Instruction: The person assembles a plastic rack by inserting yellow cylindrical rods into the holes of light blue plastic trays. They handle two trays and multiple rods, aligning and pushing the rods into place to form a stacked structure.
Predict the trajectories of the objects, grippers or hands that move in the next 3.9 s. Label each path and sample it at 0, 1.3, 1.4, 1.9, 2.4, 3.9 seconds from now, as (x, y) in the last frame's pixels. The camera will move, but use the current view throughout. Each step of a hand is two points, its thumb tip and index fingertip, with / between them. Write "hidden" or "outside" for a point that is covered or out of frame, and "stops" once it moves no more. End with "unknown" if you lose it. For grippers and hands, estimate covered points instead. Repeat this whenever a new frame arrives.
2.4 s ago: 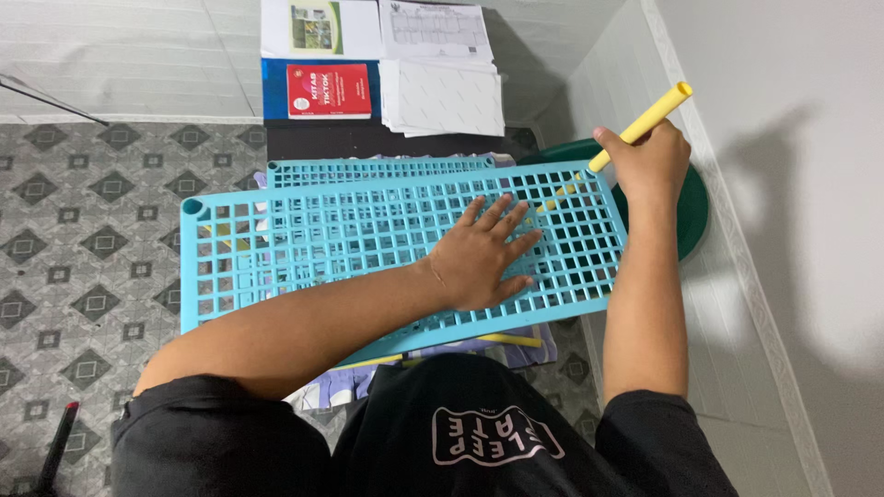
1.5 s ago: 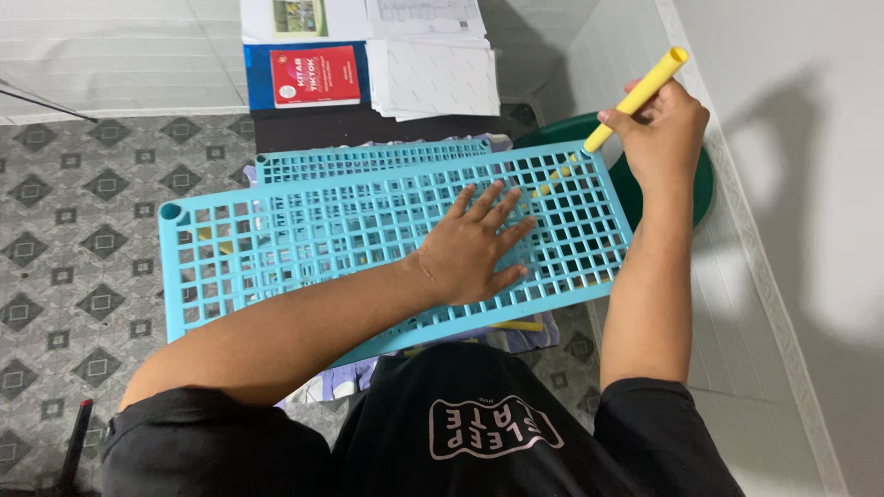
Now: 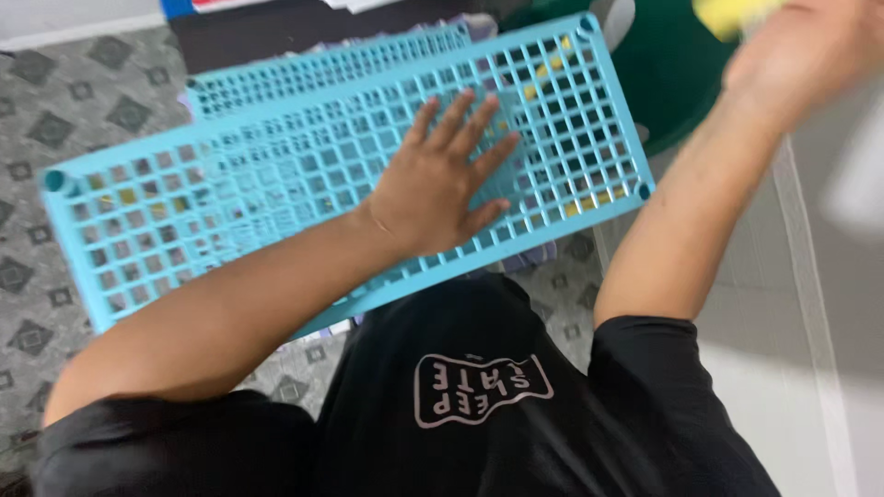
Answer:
light blue plastic tray rack: (352, 179) (344, 185) (340, 184) (338, 176) (333, 162) (336, 122)
yellow plastic rod: (597, 202) (597, 202) (597, 202) (577, 209) (559, 217) hidden
left hand: (502, 203)/(510, 131) (471, 194)/(474, 134) (475, 195)/(475, 132) (474, 211)/(481, 145) (533, 235)/(530, 159) (506, 134)/(543, 69)

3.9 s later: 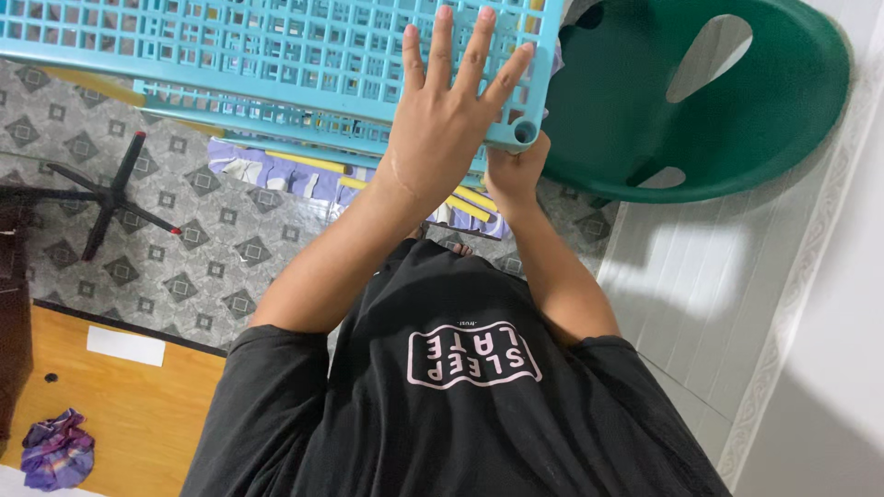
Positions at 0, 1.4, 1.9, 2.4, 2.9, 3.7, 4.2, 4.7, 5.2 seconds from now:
light blue plastic tray rack: (283, 34) (333, 65) (369, 46) (383, 69) (400, 68) (386, 69) (385, 56) (439, 59) (393, 43)
yellow plastic rod: hidden (502, 135) (480, 178) (460, 186) (468, 178) (459, 209) (457, 200) (544, 195) (627, 134)
left hand: (478, 107)/(522, 48) (355, 86)/(359, 82) (349, 98)/(355, 76) (320, 109)/(314, 78) (341, 108)/(346, 95) (425, 118)/(450, 99) (408, 120)/(428, 112) (406, 115)/(450, 102) (564, 67)/(600, 64)
right hand: (489, 125)/(490, 121) (478, 131)/(479, 125) (491, 140)/(493, 144) (469, 153)/(472, 155) (483, 145)/(478, 141) (480, 152)/(476, 131) (487, 129)/(473, 132) (571, 154)/(590, 114) (640, 88)/(645, 79)

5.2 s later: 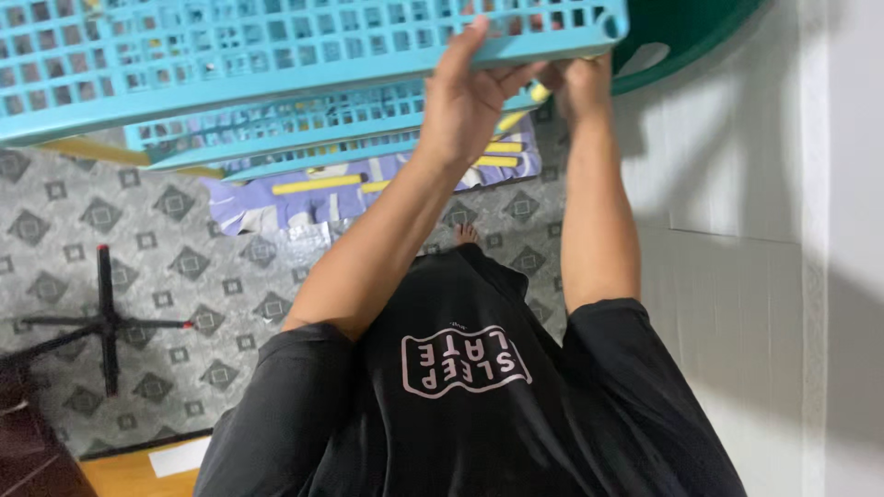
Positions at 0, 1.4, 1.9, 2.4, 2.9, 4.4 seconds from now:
light blue plastic tray rack: (290, 48) (362, 27) (365, 61) (367, 77) (352, 67) (432, 29)
yellow plastic rod: (555, 83) (561, 123) stops
yellow plastic rod: (94, 150) (94, 150) (163, 141) (176, 132) (154, 162) (206, 140)
left hand: (473, 29)/(508, 17) (137, 176)/(97, 159) (197, 126)/(181, 112) (219, 134)/(219, 130) (187, 153)/(172, 137) (236, 137)/(236, 135)
right hand: (555, 35)/(557, 26) (553, 197)/(557, 185) (256, 172)/(241, 156) (229, 123)/(205, 139) (236, 130)/(221, 148) (272, 157)/(249, 168)

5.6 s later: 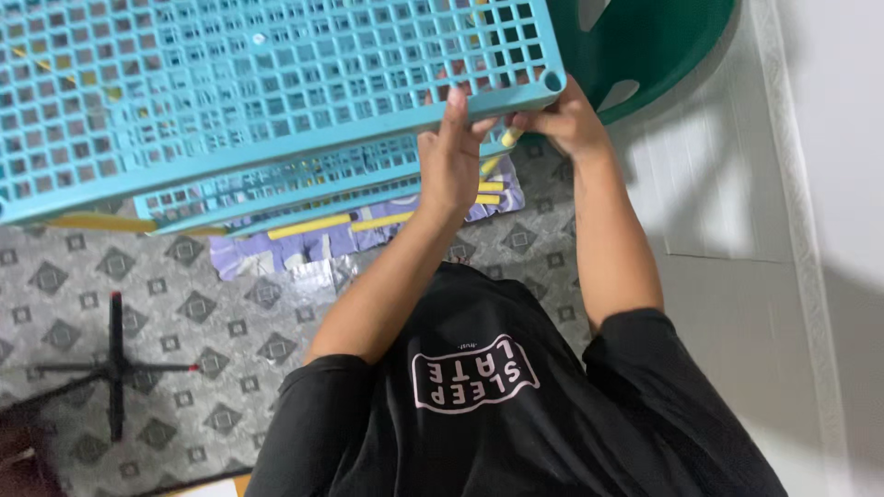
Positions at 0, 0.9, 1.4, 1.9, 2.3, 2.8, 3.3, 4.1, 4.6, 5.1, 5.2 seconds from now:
light blue plastic tray rack: (262, 83) (266, 91) (304, 77) (292, 67) (246, 58) (227, 48) (278, 58) (309, 79) (286, 78) (288, 55) (291, 47)
yellow plastic rod: (519, 127) (529, 107) (526, 134) (535, 120) (532, 123) (528, 126) (525, 130) (530, 128) (509, 141) (456, 129) (456, 116)
yellow plastic rod: (99, 222) (99, 222) (99, 222) (99, 222) (99, 222) (99, 222) (99, 222) (99, 222) (99, 222) (58, 201) (62, 190)
left hand: (459, 99)/(465, 68) (465, 86)/(472, 66) (474, 87)/(475, 46) (477, 92)/(481, 58) (460, 91)/(476, 71) (451, 100)/(458, 67) (468, 95)/(487, 76) (464, 99)/(488, 80) (225, 285)/(243, 286) (26, 49)/outside (10, 21)/outside
right hand: (518, 121)/(519, 84) (503, 103)/(500, 88) (506, 117)/(490, 70) (522, 78)/(507, 72) (506, 134)/(488, 115) (507, 86)/(494, 92) (506, 137)/(488, 94) (502, 107)/(505, 74) (525, 234)/(527, 236) (293, 156)/(283, 111) (279, 139)/(275, 97)

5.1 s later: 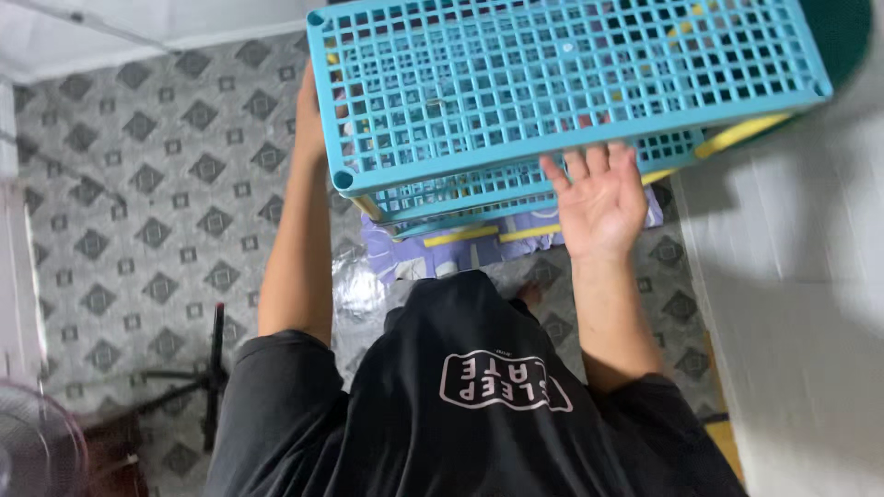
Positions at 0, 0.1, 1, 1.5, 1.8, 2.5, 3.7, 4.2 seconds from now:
light blue plastic tray rack: (559, 76) (565, 68) (579, 43) (469, 44) (494, 71) (490, 142) (499, 171) (516, 201)
yellow plastic rod: (365, 206) (369, 196) (748, 145) hidden hidden hidden hidden hidden
left hand: (352, 81)/(332, 38) (345, 59)/(337, 33) (475, 110)/(459, 113) outside outside outside/(877, 149) outside/(850, 164) (470, 231)/(432, 239)

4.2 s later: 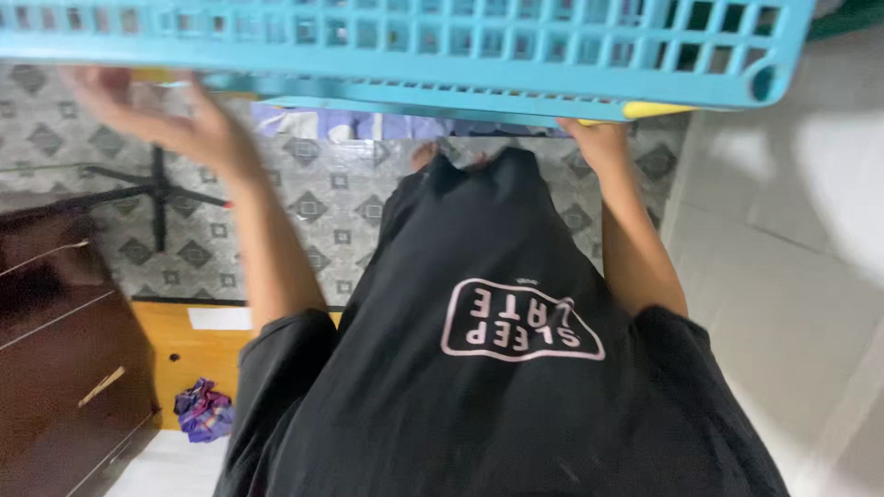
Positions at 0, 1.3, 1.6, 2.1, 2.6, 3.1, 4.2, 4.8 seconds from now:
light blue plastic tray rack: (387, 41) (404, 45) (413, 47) (389, 63) (397, 47) (369, 10) outside outside
left hand: (195, 61)/(112, 59) (72, 26)/(105, 36) (79, 14)/(106, 27) (94, 53)/(125, 68) (125, 57)/(142, 51) (173, 113)/(147, 124) outside (623, 11)/outside
right hand: (558, 116)/(577, 92) (561, 142)/(562, 125) (563, 134)/(565, 128) (588, 144)/(586, 136) (574, 134)/(594, 120) (641, 125)/(684, 43) (680, 17)/(658, 28) (693, 45)/(700, 12)

